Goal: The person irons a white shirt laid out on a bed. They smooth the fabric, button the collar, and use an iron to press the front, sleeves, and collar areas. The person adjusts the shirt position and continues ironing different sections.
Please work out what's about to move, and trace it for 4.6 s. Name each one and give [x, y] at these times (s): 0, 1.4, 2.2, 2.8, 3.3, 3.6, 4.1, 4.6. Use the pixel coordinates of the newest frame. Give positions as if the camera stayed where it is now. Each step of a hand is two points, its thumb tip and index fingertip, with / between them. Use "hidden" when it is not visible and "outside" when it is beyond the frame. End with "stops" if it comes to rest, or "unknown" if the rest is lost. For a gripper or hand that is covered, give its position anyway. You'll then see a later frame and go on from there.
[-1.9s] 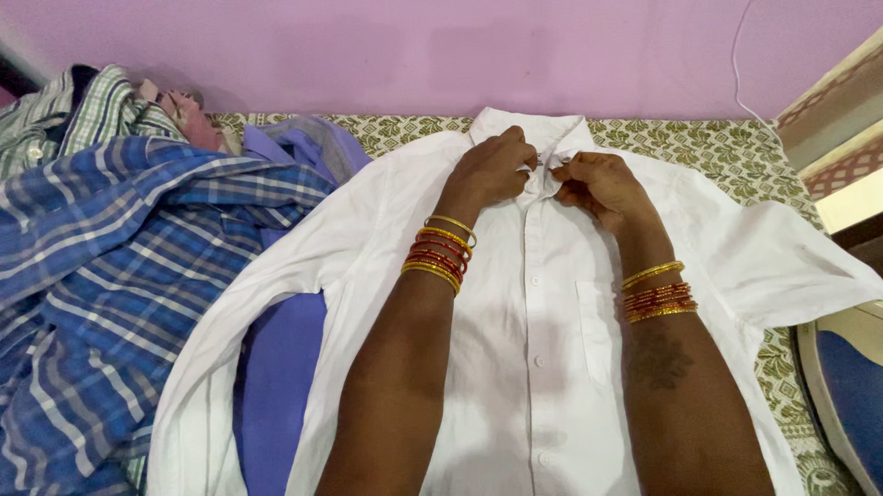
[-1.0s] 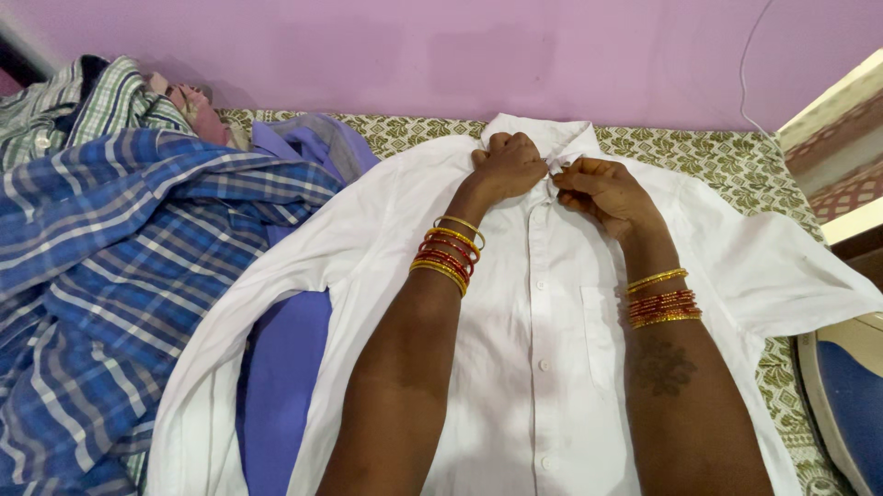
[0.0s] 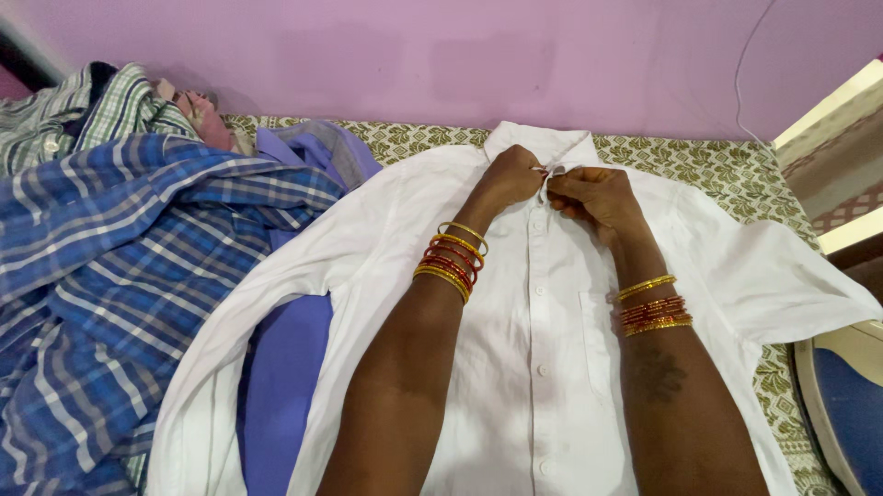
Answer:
left hand: [539, 178]/[532, 184] [536, 170]/[536, 143] [546, 169]/[527, 148] [550, 170]/[541, 144] [555, 181]/[544, 146] [555, 187]/[540, 148] [548, 196]/[549, 153] [562, 202]/[566, 158]

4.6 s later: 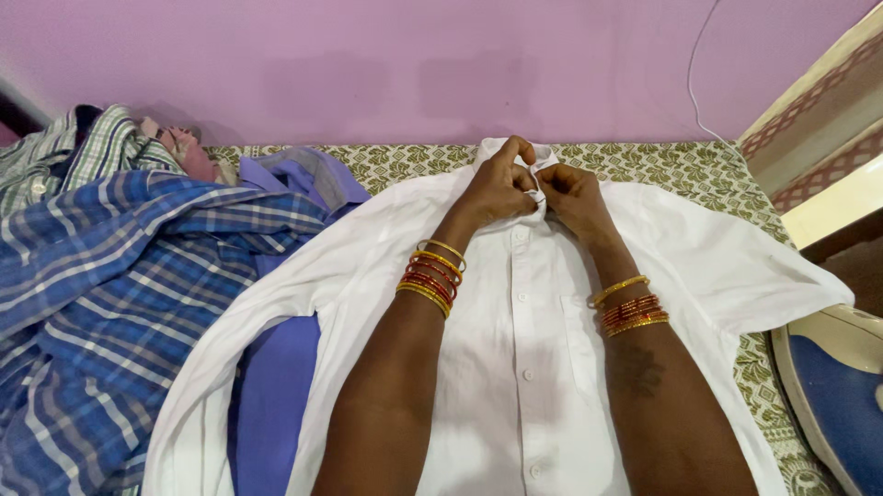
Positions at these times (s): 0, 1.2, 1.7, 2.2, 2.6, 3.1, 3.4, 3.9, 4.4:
left hand: [534, 207]/[533, 165] [509, 179]/[507, 152] [519, 186]/[501, 166] [511, 185]/[499, 165] [513, 182]/[505, 159] [522, 179]/[509, 161] [518, 206]/[512, 168] [515, 199]/[517, 161] [484, 156]/[486, 145]
right hand: [537, 181]/[534, 185] [522, 186]/[528, 195] [520, 196]/[533, 202] [512, 201]/[528, 205] [530, 188]/[532, 196] [531, 191]/[531, 199] [529, 192]/[528, 204] [532, 194]/[531, 202] [569, 179]/[573, 171]

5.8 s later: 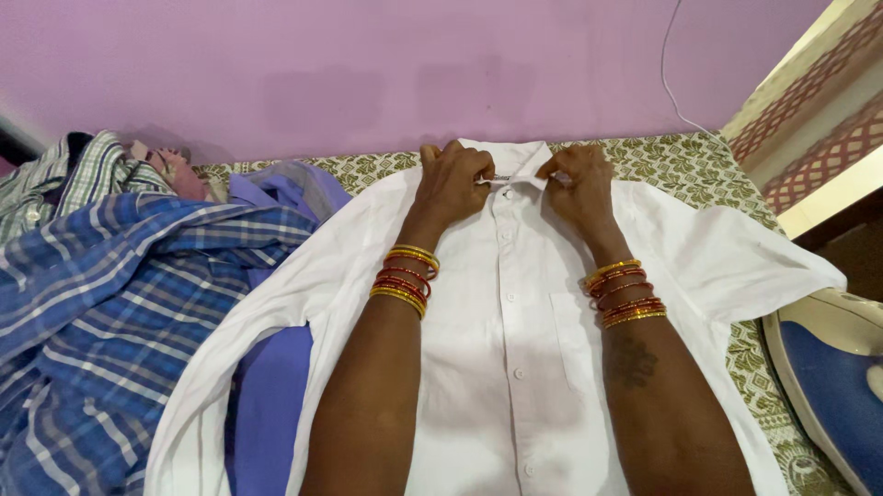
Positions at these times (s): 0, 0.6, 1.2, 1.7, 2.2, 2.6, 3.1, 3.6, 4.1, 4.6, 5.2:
white long-sleeved shirt: [516, 358] [513, 359] [518, 364] [509, 361] [505, 359] [511, 390] [517, 354] [520, 365] [506, 387] [508, 378] [516, 388]
left hand: [482, 184]/[484, 182] [490, 202]/[484, 207] [499, 202]/[502, 187] [483, 261]/[475, 221] [394, 394]/[359, 339] outside outside outside outside outside outside
right hand: [556, 181]/[541, 177] [532, 200]/[519, 197] [516, 206]/[520, 200] [516, 241]/[526, 201] [543, 336]/[544, 285] outside outside outside outside outside outside

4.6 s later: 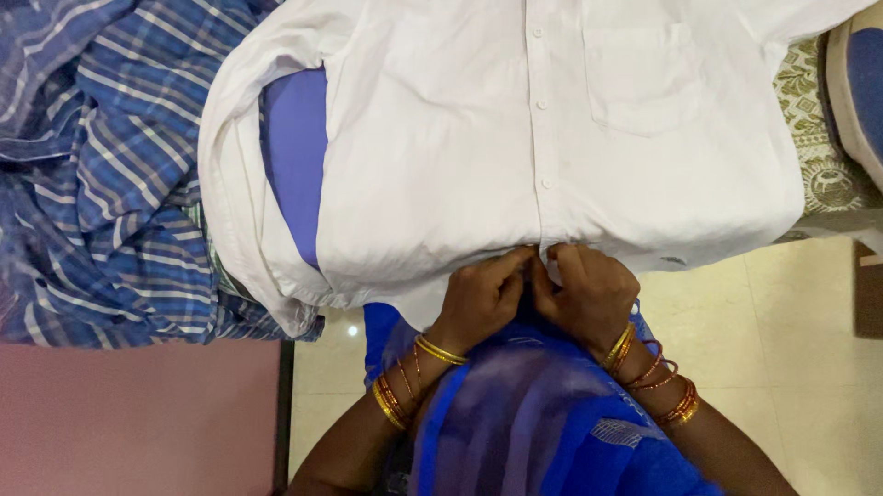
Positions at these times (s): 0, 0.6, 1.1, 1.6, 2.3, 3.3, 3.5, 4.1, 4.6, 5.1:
left hand: [520, 274]/[534, 248] [514, 272]/[523, 253] [523, 259]/[520, 253] [531, 272]/[529, 264] [533, 265]/[534, 264] [526, 258]/[526, 256] [526, 265]/[530, 266] [527, 256]/[527, 264] [524, 259]/[529, 271] [523, 262]/[524, 264]
right hand: [533, 261]/[555, 258] [565, 263]/[566, 247] [556, 267]/[553, 263] [555, 266]/[553, 261] [555, 269]/[550, 261] [543, 273]/[543, 266] [548, 270]/[546, 264] [535, 271]/[544, 270] [545, 264]/[543, 264] [535, 272]/[544, 260]

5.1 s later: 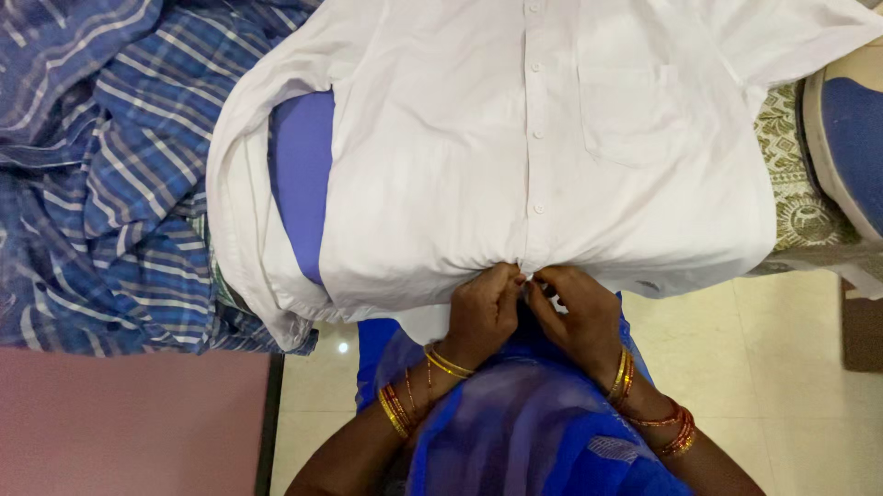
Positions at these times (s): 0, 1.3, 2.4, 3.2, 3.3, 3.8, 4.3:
white long-sleeved shirt: [534, 125] [527, 124] [530, 145] [523, 158] [520, 157] [521, 159] [519, 144]
right hand: [528, 286]/[536, 275] [618, 168]/[633, 115] outside outside outside outside outside

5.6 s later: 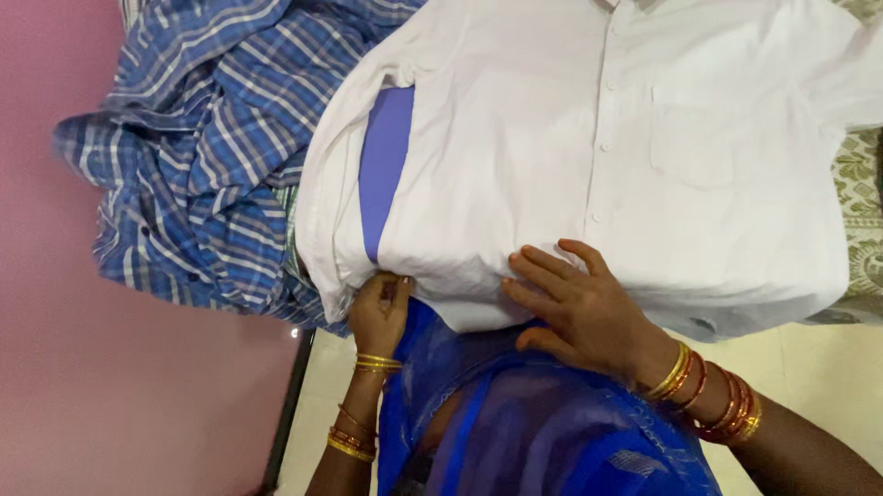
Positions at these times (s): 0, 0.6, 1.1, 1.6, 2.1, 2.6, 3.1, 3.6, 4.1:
white long-sleeved shirt: [597, 145] [580, 135] [618, 126] stops
blue and cream steam iron: outside outside outside outside outside outside [819, 183] [829, 74] [824, 83]
left hand: [410, 278]/[397, 277] [388, 278]/[385, 271] [364, 251]/[367, 245] [636, 255]/[653, 226] [645, 246]/[654, 219] [646, 253]/[623, 238] [642, 267]/[629, 243] [640, 266]/[625, 241] [638, 268]/[616, 246]
right hand: [519, 334]/[508, 256] [459, 363]/[436, 294] [779, 327]/[803, 285] outside outside outside [869, 171]/outside [877, 35]/outside outside

